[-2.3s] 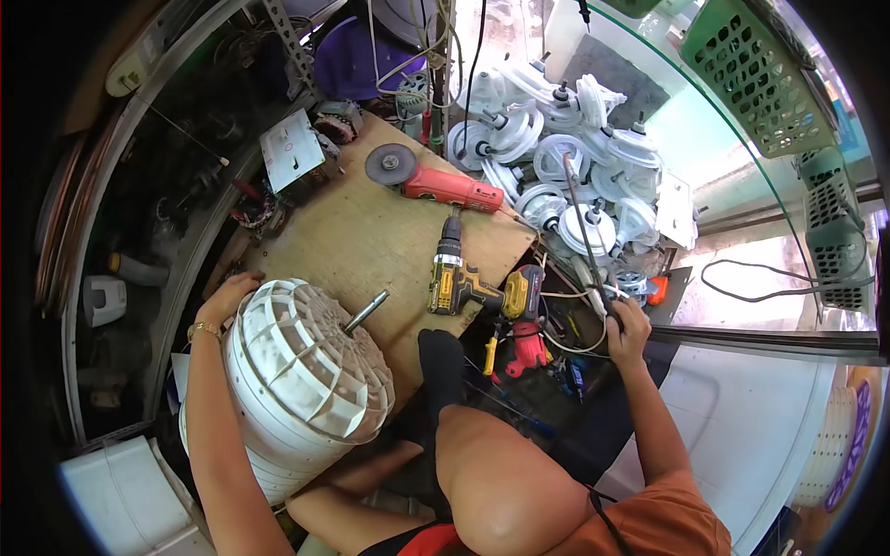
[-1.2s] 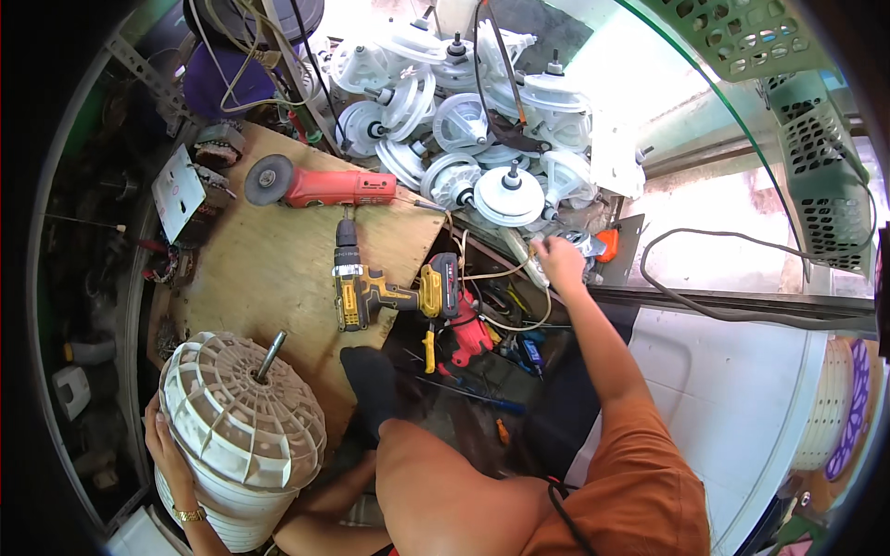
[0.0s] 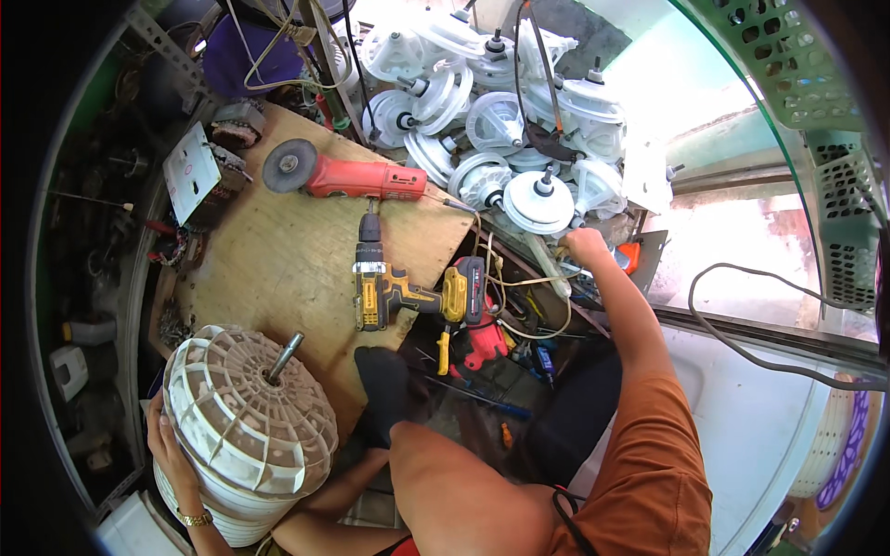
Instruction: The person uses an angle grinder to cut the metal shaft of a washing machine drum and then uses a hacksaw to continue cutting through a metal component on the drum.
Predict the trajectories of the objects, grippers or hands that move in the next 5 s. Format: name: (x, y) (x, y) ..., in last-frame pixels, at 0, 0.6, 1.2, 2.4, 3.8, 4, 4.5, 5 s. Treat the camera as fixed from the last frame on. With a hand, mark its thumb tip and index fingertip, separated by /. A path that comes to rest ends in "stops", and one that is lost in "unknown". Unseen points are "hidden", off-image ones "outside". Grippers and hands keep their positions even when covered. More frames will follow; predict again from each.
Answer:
white plastic washing machine drum with metal shaft: hidden (250, 420) (244, 425) (232, 432) (237, 425) (233, 435) (242, 432) (268, 439)
yellow and black cordless drill: (407, 292) (407, 292) (411, 279) (609, 176) stops
red angle grinder: (348, 177) (348, 177) (348, 177) (348, 177) (348, 177) (336, 179) (312, 256) (270, 423)
right hand: (563, 253)/(561, 248) (565, 253)/(569, 256) (414, 302)/(398, 260) (615, 182)/(598, 155) (383, 225)/(381, 180) (362, 205)/(356, 155) (337, 286)/(335, 226) (324, 413)/(262, 356)

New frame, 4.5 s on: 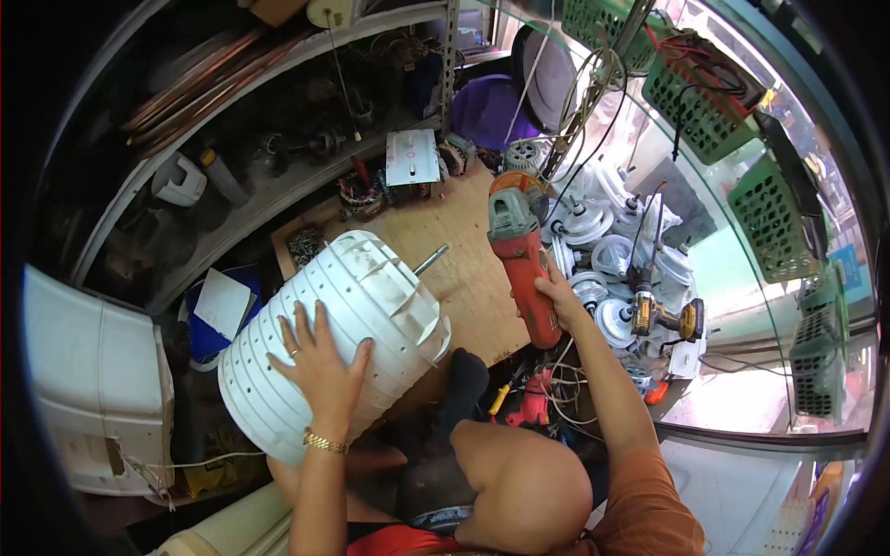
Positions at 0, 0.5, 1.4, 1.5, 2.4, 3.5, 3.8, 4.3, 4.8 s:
white plastic washing machine drum with metal shaft: (334, 346) (351, 367) (351, 367) (351, 367) (342, 353) (350, 356) stops
red angle grinder: (523, 261) (554, 282) (550, 297) (547, 296) (503, 281) (479, 286) stops
left hand: (364, 348)/(317, 309) (532, 391)/(493, 341) (529, 385)/(509, 376) (527, 384)/(506, 374) (363, 380)/(311, 314) unknown
right hand: (527, 285)/(527, 258) (591, 291)/(525, 274) (544, 295)/(541, 286) (540, 295)/(537, 287) (506, 328)/(523, 286) (485, 328)/(499, 288) stops

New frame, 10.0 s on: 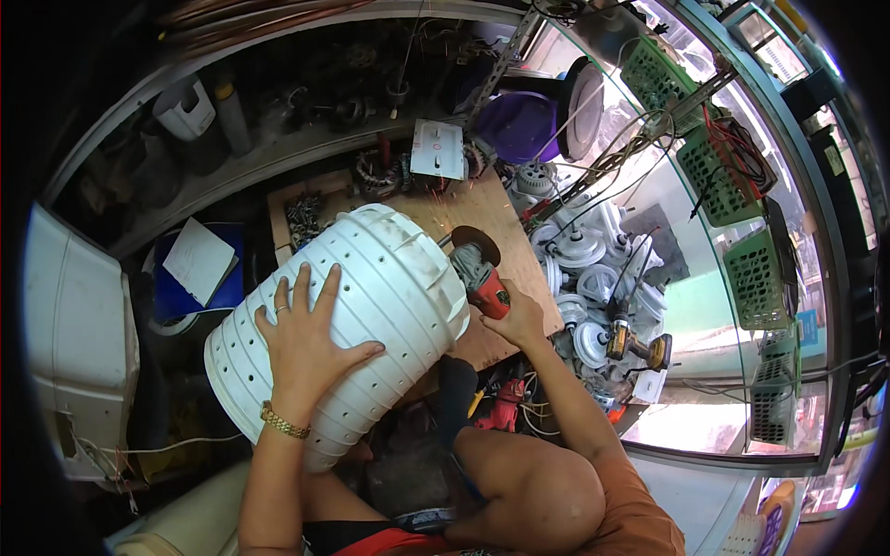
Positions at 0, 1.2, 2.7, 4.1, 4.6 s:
white plastic washing machine drum with metal shaft: (338, 335) (333, 338) hidden (332, 317) (331, 318)

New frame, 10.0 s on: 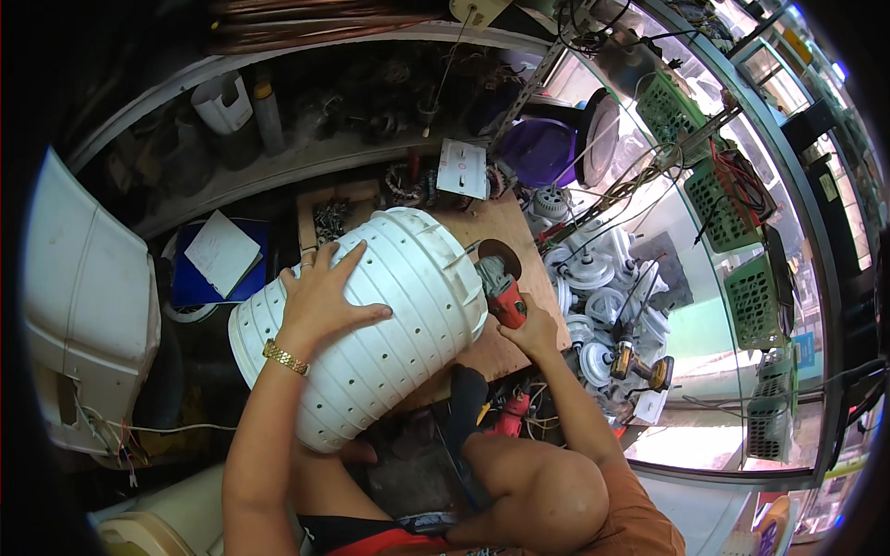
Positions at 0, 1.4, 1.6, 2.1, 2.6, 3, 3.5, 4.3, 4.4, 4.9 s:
white plastic washing machine drum with metal shaft: (359, 327) (357, 324) (356, 325) (358, 325) (359, 322) (377, 328) (377, 328) (409, 326) (413, 330) (424, 339)
red angle grinder: (501, 288) (498, 284) (497, 282) (499, 287) (511, 287) (557, 312) (554, 324) (544, 304) (536, 300) (540, 296)
left hand: (386, 322)/(360, 250) (389, 331)/(367, 254) (390, 332)/(368, 254) (392, 334)/(368, 256) (390, 325)/(367, 252) (530, 388)/(526, 367) (537, 399)/(535, 379) (447, 300)/(443, 261) (380, 265)/(366, 221) (431, 357)/(396, 278)
right hand: (501, 330)/(518, 298) (502, 326)/(518, 291) (502, 326)/(518, 290) (502, 329)/(518, 292) (508, 331)/(530, 300) (554, 318)/(552, 309) (563, 323)/(553, 322) (534, 336)/(555, 311) (532, 332)/(551, 307) (530, 327)/(549, 306)

